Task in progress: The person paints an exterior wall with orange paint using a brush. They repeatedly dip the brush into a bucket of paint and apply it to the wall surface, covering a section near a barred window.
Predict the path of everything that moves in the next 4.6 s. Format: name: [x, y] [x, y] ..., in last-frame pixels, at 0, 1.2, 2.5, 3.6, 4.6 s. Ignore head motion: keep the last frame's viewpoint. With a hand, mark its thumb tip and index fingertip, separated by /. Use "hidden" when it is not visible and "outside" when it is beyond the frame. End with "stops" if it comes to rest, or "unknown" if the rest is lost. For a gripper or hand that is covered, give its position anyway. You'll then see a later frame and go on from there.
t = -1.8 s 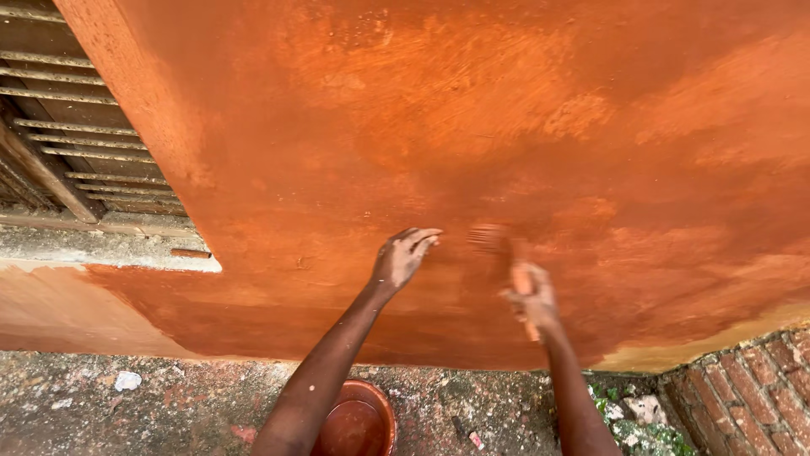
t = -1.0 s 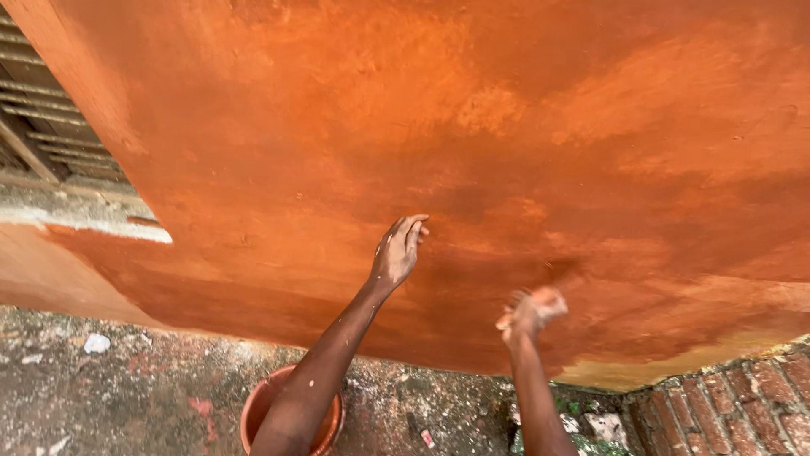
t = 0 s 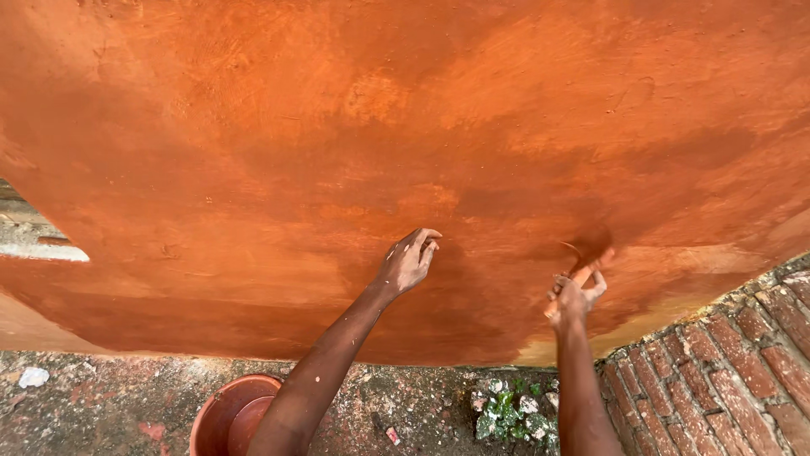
wide paintbrush with orange handle: [585, 270] [457, 306] [385, 275] [282, 334] [272, 446]
left hand: [433, 245]/[437, 236] [391, 276]/[392, 265] [263, 271]/[268, 258] [236, 374]/[231, 361] [232, 438]/[246, 442]
right hand: [557, 278]/[593, 264] [449, 326]/[464, 292] [377, 300]/[394, 269] [283, 365]/[289, 337] [270, 445]/[270, 453]

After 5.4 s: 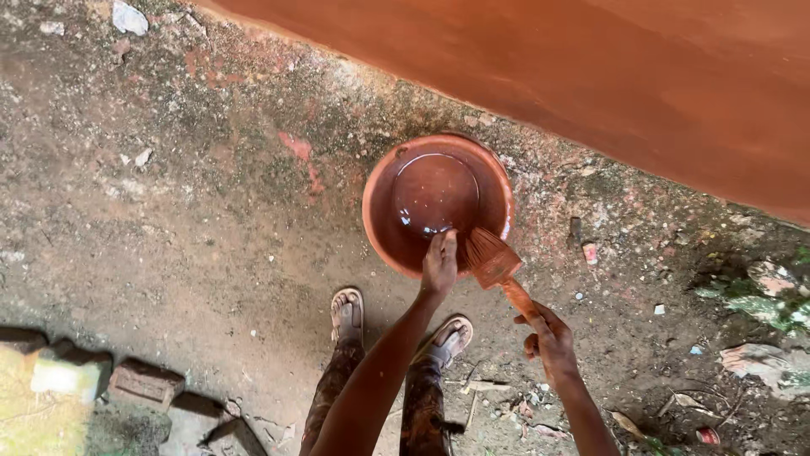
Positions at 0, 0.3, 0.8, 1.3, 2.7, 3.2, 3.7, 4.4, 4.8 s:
wide paintbrush with orange handle: [502, 276] [536, 284] [503, 272] [625, 304] hidden hidden hidden hidden hidden
left hand: [452, 230]/[454, 224] [453, 226]/[448, 221] [468, 235]/[462, 245] [593, 269]/[580, 258] unknown
right hand: [531, 310]/[525, 301] [554, 335]/[561, 315] [530, 304]/[518, 265] [636, 295]/[648, 259] unknown

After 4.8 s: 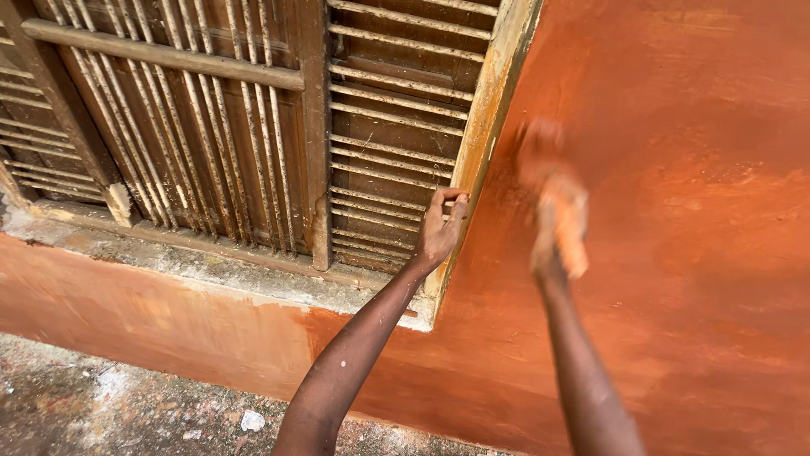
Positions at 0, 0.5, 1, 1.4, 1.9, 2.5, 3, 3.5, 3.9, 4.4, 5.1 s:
wide paintbrush with orange handle: [557, 190] [488, 343] [468, 401] [455, 443] [458, 431] [487, 388] [424, 399] [472, 395] [388, 405] [479, 388] [461, 376]
left hand: [463, 198]/[463, 193] [455, 296]/[449, 295] [478, 421]/[463, 403] outside/[445, 445] [432, 410]/[430, 381] [415, 359]/[424, 338] [410, 332]/[406, 308] [407, 330]/[411, 309] [405, 327]/[411, 308] [404, 332]/[411, 309] [360, 354]/[360, 301]
right hand: [548, 202]/[558, 187] [469, 340]/[483, 328] [466, 448]/[466, 403] outside/[460, 452] outside/[464, 450] [484, 407]/[492, 388] [431, 413]/[435, 389] [468, 400]/[472, 395] [386, 413]/[390, 397] [470, 389]/[482, 384] [447, 383]/[458, 380]

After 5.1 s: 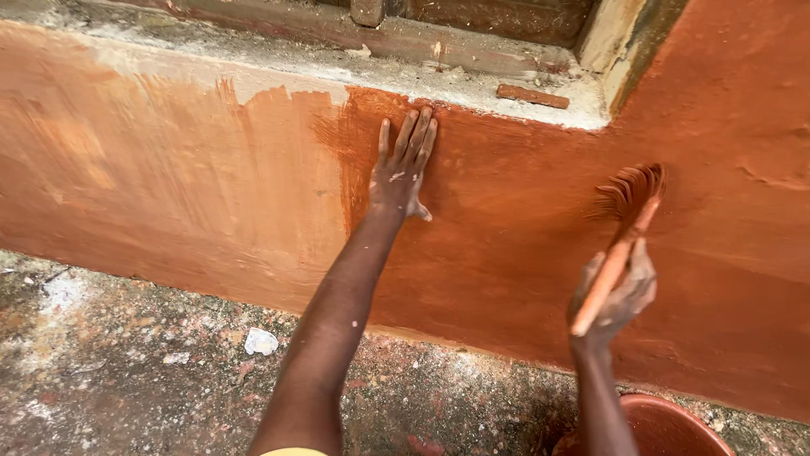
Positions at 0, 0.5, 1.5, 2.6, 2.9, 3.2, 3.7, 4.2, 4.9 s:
wide paintbrush with orange handle: [629, 237] [489, 276] [715, 224] [712, 384] [725, 449] outside outside outside outside
left hand: [426, 222]/[430, 125] [425, 217]/[434, 126] [446, 223]/[445, 119] [569, 374]/[559, 359] [560, 381]/[561, 382] [578, 383]/[568, 380] [587, 383]/[574, 378] [614, 394]/[598, 385] [601, 382]/[586, 382]
right hand: [594, 254]/[625, 243] [508, 295]/[502, 272] [691, 241]/[736, 227] [723, 402]/[721, 384] outside/[740, 449] outside outside outside [646, 448]/outside

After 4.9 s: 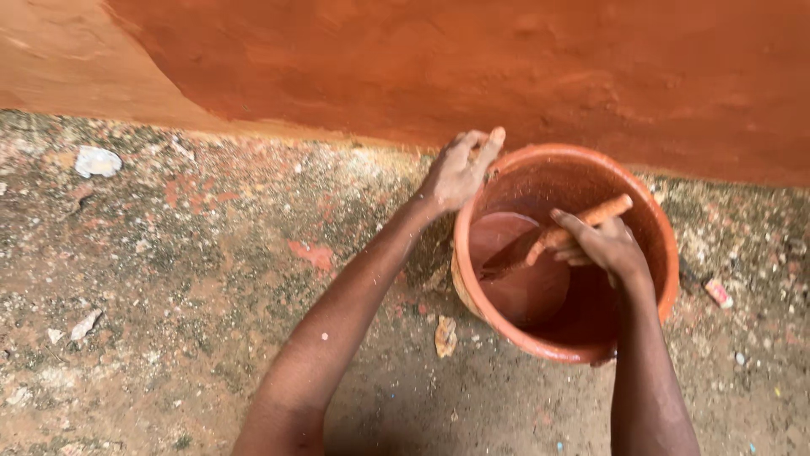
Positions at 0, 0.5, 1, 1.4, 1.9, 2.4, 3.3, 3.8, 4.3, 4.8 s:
wide paintbrush with orange handle: [553, 237] [557, 219] [513, 173] [534, 141] [405, 98] outside [181, 75] [331, 57] [381, 141] [309, 60]
left hand: [498, 132]/[492, 147] [511, 125]/[500, 131] [471, 126]/[438, 135] [465, 118]/[460, 127] [402, 107]/[410, 96] [242, 35]/[269, 11] [201, 86]/[186, 82] [330, 125]/[324, 72] [346, 136]/[350, 123] [293, 105]/[284, 89]
right hand: [555, 214]/[557, 235] [560, 206]/[577, 233] [511, 152]/[542, 166] [537, 112]/[560, 147] [377, 97]/[391, 85] [230, 23]/outside [233, 180]/[252, 112] [358, 123]/[368, 124] [386, 135]/[377, 132] [306, 99]/[318, 58]

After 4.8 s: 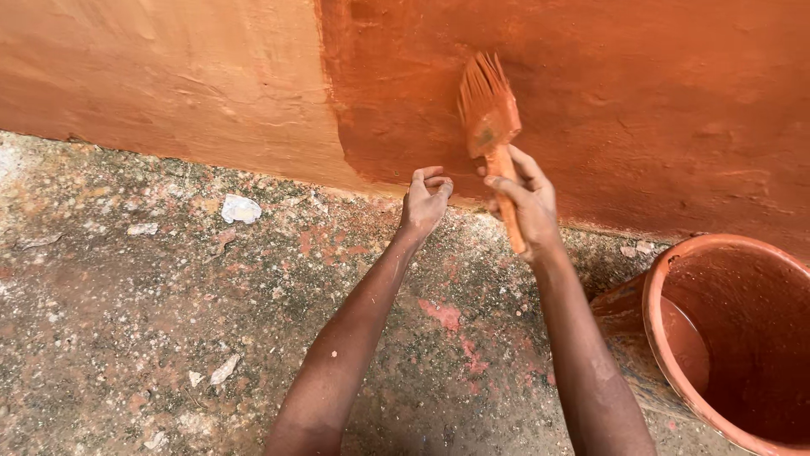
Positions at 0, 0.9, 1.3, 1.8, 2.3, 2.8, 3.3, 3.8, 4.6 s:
wide paintbrush with orange handle: [496, 146] [544, 133] [587, 224] [536, 111] [578, 234] [512, 152] [424, 167] [456, 159] [363, 167]
left hand: [454, 178]/[439, 163] [474, 185]/[463, 168] [475, 185]/[464, 169] [482, 192]/[475, 173] [473, 191]/[465, 180] [473, 173]/[486, 187] [423, 185]/[428, 208] [451, 138]/[475, 181] [366, 155]/[374, 159]
right hand: [491, 179]/[498, 144] [531, 166]/[542, 128] [580, 225]/[576, 220] [523, 159]/[539, 119] [572, 233]/[566, 232] [497, 181]/[512, 159] [444, 210]/[439, 201] [468, 204]/[463, 198] [469, 203]/[462, 196]

